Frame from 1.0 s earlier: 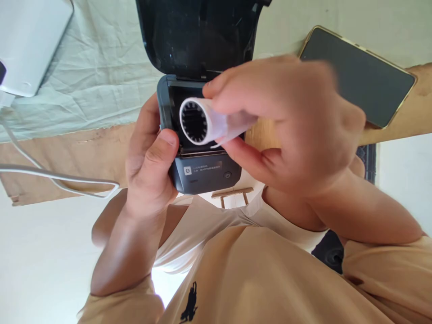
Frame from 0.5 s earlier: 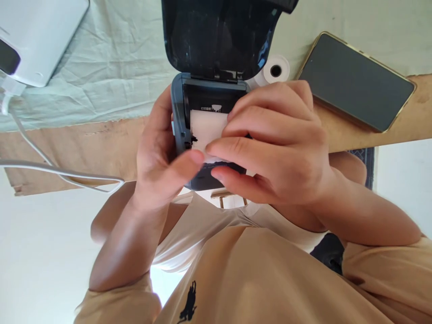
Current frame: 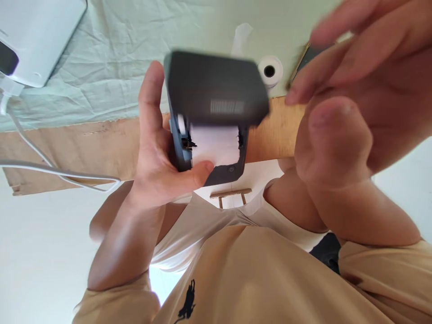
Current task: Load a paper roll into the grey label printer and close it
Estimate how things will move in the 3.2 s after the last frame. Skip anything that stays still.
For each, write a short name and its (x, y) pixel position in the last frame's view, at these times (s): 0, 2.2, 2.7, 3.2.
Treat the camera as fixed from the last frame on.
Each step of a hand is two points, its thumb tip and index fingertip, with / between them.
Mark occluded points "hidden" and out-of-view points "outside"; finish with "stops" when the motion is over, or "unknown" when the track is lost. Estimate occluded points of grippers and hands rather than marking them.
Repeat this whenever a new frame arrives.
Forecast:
grey label printer: hidden hidden (213, 138) (200, 124)
paper roll with wide ribbed black core: hidden (225, 129) (238, 137) (352, 28)

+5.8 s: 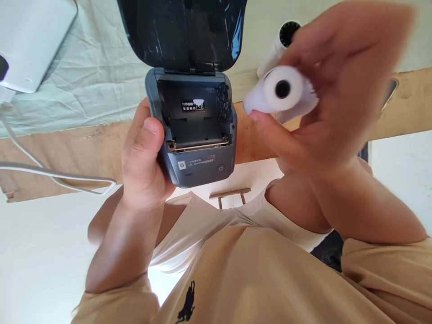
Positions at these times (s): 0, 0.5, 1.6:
paper roll with narrow core: (239, 108) (211, 105) (209, 161)
left hand: (128, 102)/(188, 98) (162, 136)/(187, 101) (195, 181)/(175, 99)

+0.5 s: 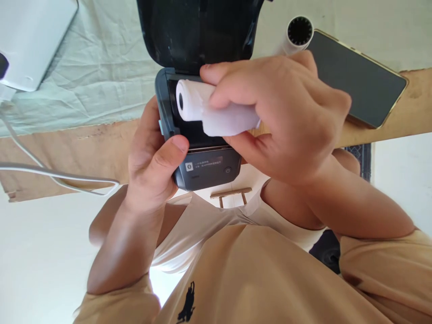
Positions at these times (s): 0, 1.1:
paper roll with narrow core: (216, 104) (213, 162)
left hand: (166, 137)/(191, 100) (199, 182)/(180, 98)
right hand: (227, 102)/(198, 107) (261, 114)/(241, 99)

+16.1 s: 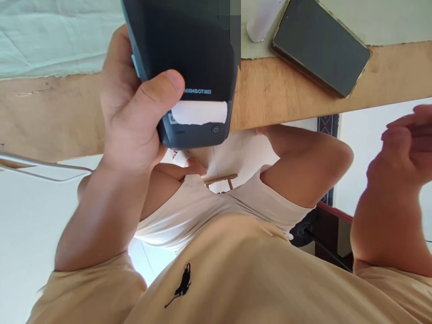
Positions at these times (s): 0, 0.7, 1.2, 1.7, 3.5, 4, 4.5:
grey label printer: (188, 76) (194, 70) (207, 39) (198, 38) (200, 47) (200, 45) (197, 39)
paper roll with narrow core: (199, 112) (211, 106) (222, 73) hidden outside hidden hidden
left hand: (185, 84)/(169, 47) (200, 69)/(178, 43) outside outside/(184, 19) outside/(186, 48) outside/(184, 25) outside/(188, 18)
right hand: (384, 131)/(389, 110) (246, 56)/(241, 61) (247, 42)/(272, 61) (235, 54)/(254, 70) (221, 21)/(218, 30) unknown

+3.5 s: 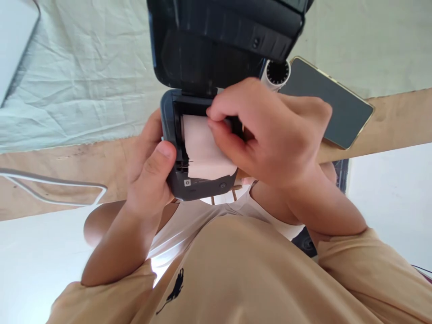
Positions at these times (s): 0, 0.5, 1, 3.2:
paper roll with wide ribbed black core: (275, 75) (275, 75) (275, 75) (227, 132)
paper roll with narrow core: (207, 140) hidden hidden (286, 56)
left hand: (158, 136)/(193, 136) (158, 135)/(191, 121) (159, 134)/(195, 115) (180, 157)/(204, 128)
right hand: (223, 117)/(220, 127) (222, 155)/(241, 134) unknown

